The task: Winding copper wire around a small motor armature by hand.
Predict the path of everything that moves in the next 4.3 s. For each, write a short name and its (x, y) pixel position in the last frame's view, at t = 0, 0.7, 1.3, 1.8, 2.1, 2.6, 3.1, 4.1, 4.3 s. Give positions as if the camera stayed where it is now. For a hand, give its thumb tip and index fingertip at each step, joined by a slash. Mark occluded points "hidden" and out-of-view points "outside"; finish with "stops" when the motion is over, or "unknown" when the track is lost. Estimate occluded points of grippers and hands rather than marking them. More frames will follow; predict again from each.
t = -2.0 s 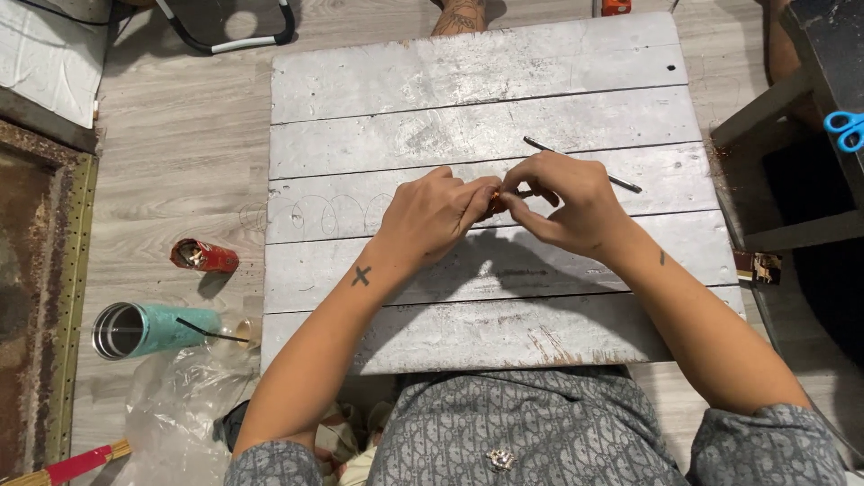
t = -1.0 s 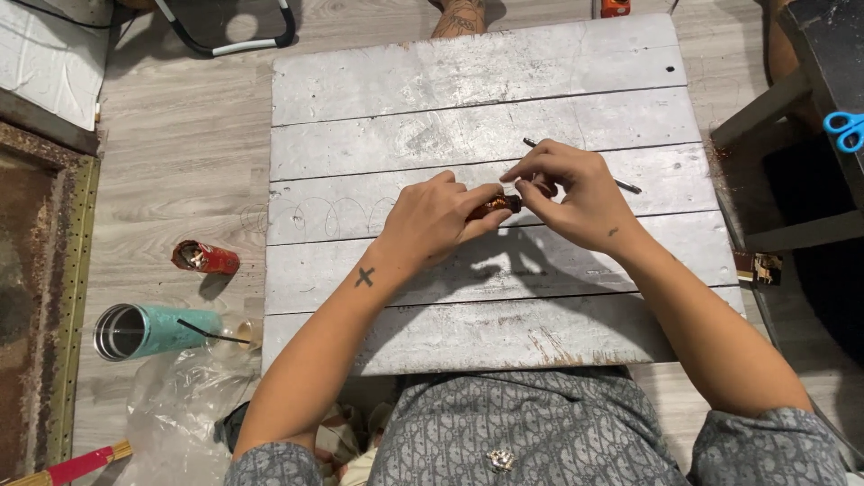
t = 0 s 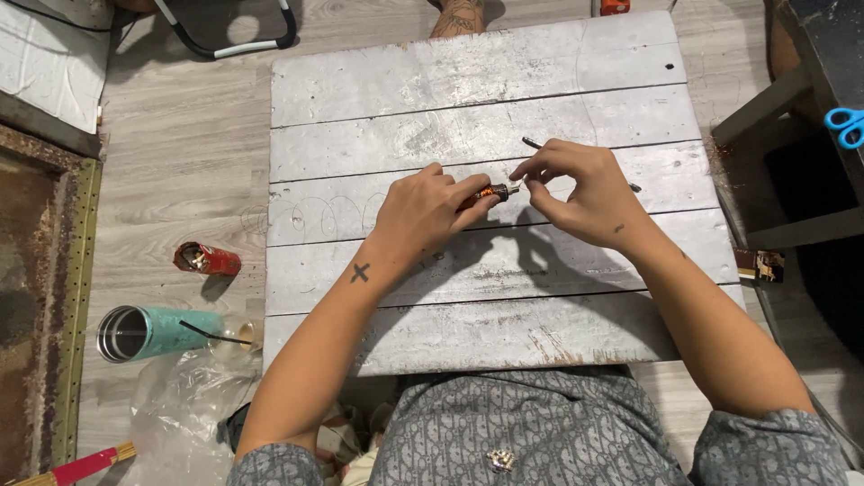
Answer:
small copper-wound motor armature: (482, 194) (476, 193) (468, 181) (479, 175) (450, 195) stops
thin curly copper wire strand: (337, 212) (338, 211) (345, 214) (340, 219) (338, 223) (343, 217) (349, 217) stops
left hand: (491, 198)/(481, 185) (491, 200)/(480, 182) (483, 186)/(474, 169) (472, 185)/(470, 159) (473, 184)/(478, 157) (514, 211)/(529, 168) (513, 210)/(514, 191) (514, 207)/(508, 197) (516, 204)/(508, 195)
right hand: (530, 183)/(514, 172) (527, 180)/(516, 166) (508, 216)/(513, 209) (510, 212)/(507, 206) (507, 216)/(503, 210) (512, 212)/(515, 207) (525, 208)/(518, 198) (526, 195)/(525, 190) (527, 195)/(522, 191)

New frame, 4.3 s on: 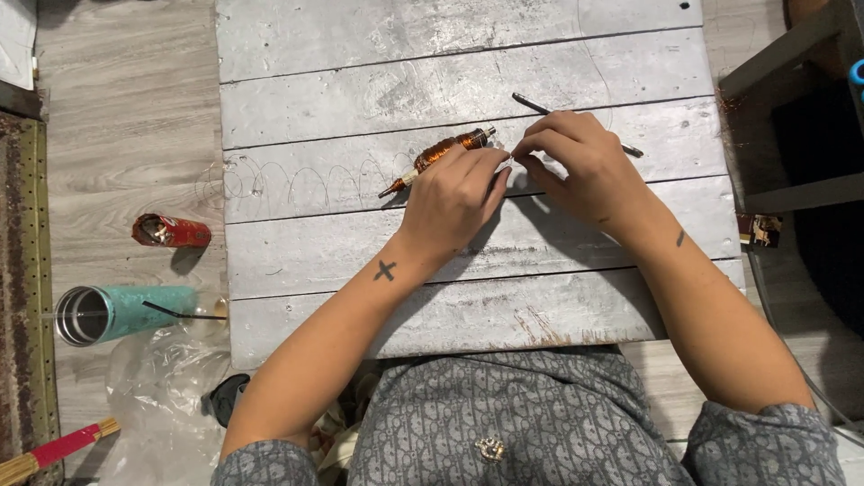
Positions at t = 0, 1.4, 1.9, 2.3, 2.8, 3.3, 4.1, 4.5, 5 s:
right hand: (527, 152)/(521, 149) (525, 164)/(523, 161) (521, 169)/(524, 167) (520, 164)/(524, 159) (523, 152)/(528, 148) (521, 151)/(529, 159) (519, 164)/(527, 158) (515, 155)/(528, 163) (527, 148)/(527, 163)

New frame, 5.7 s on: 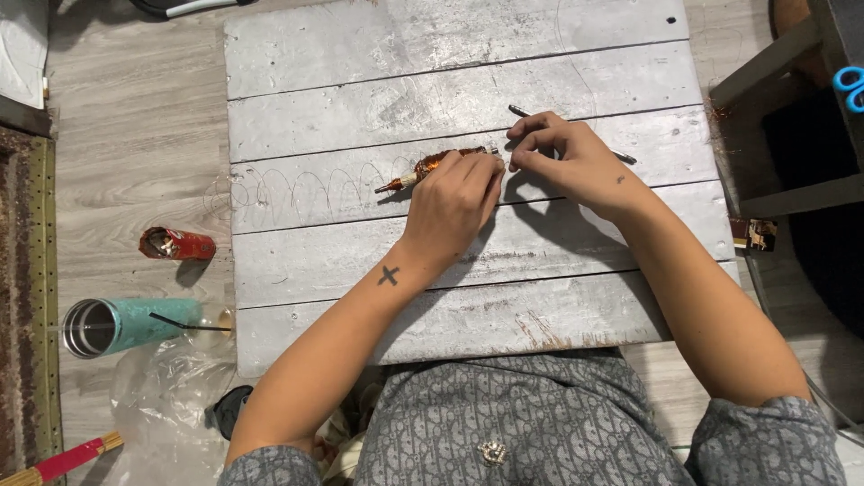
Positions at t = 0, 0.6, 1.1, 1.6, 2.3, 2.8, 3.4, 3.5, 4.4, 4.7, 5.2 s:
left hand: (502, 167)/(498, 168) (499, 162)/(497, 168) (499, 162)/(500, 164) (484, 167)/(495, 139) (493, 161)/(494, 158) (493, 161)/(494, 156) (492, 167)/(499, 160) (493, 167)/(500, 161) (506, 167)/(504, 163) (507, 173)/(504, 171) (506, 175)/(504, 175)
right hand: (514, 160)/(510, 172) (517, 165)/(519, 154) (516, 159)/(519, 156) (523, 152)/(525, 150) (525, 166)/(520, 161) (518, 166)/(518, 146) (518, 161)/(516, 160) (519, 159)/(519, 154) (526, 145)/(520, 145) stops

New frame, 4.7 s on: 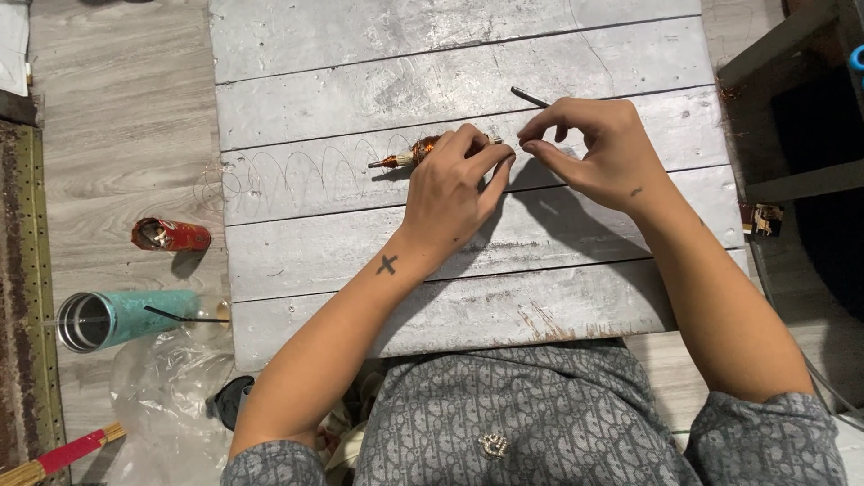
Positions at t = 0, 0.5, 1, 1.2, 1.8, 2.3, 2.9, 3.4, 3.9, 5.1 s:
right hand: (529, 137)/(522, 131) (528, 131)/(525, 135) (537, 141)/(521, 123) (526, 147)/(517, 114) (535, 142)/(511, 153) (526, 148)/(516, 146) (538, 135)/(522, 138) (546, 128)/(526, 139) (528, 140)/(522, 140) (539, 142)/(523, 124)

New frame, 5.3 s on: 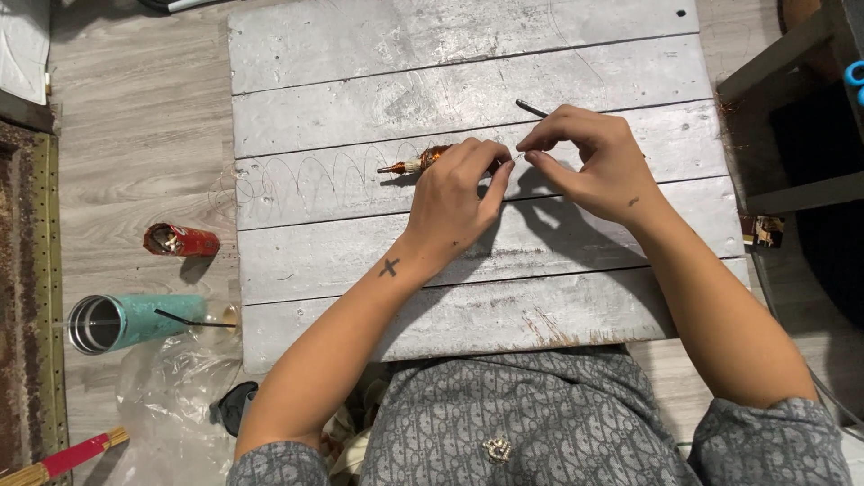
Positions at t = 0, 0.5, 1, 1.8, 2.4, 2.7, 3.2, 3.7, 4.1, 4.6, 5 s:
left hand: (508, 164)/(506, 159) (501, 163)/(505, 160) (499, 154)/(503, 157) (504, 161)/(508, 160) (503, 155)/(507, 157) (505, 157)/(509, 154) (501, 157)/(506, 164) (502, 169)/(486, 120) (504, 161)/(510, 149) (503, 156)/(509, 161) (501, 160)/(503, 168)
right hand: (530, 155)/(520, 145) (528, 160)/(519, 173) (537, 167)/(524, 174) (525, 165)/(523, 152) (520, 172)/(520, 125) (522, 170)/(519, 160) (511, 166)/(520, 167) (525, 164)/(525, 163) (528, 167)/(529, 158) (530, 159)/(534, 161) (536, 156)/(529, 160)

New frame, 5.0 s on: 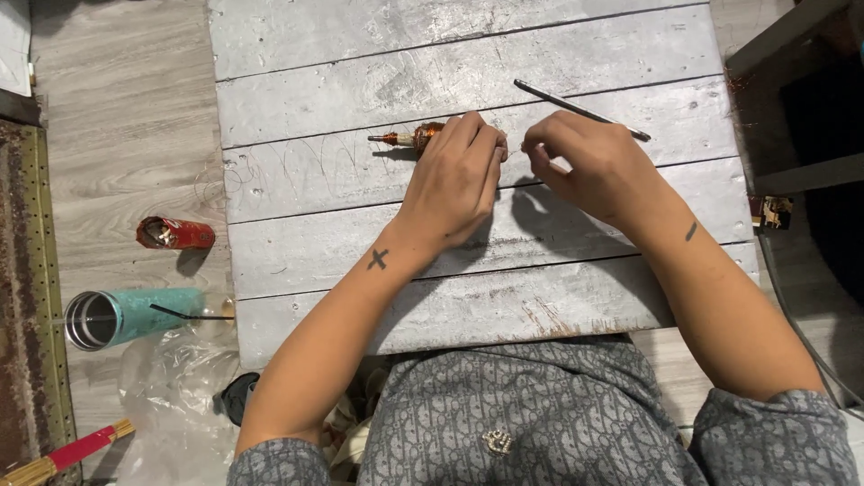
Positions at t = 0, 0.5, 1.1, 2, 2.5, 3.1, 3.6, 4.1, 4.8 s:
small copper-wound motor armature: (428, 135) (428, 135) (428, 135) (428, 135) (428, 135) (428, 135) (428, 135) (456, 142) (349, 54)
thin curly copper wire strand: (321, 157) (320, 158) (321, 158) (322, 158) (326, 130) (325, 114) (326, 104) (326, 101) hidden
left hand: (499, 145)/(502, 153) (508, 143)/(504, 147) (506, 141)/(505, 144) (507, 140)/(507, 135) (503, 129)/(507, 129) (473, 119)/(497, 112) (477, 165)/(478, 114) (469, 142)/(468, 131) (367, 51)/(351, 39)
right hand: (536, 140)/(530, 144) (534, 147)/(529, 150) (537, 142)/(523, 149) (532, 130)/(473, 82) (507, 153)/(494, 124) (523, 135)/(519, 126) (575, 114)/(558, 101) (596, 114)/(575, 84) (656, 88)/(663, 47)

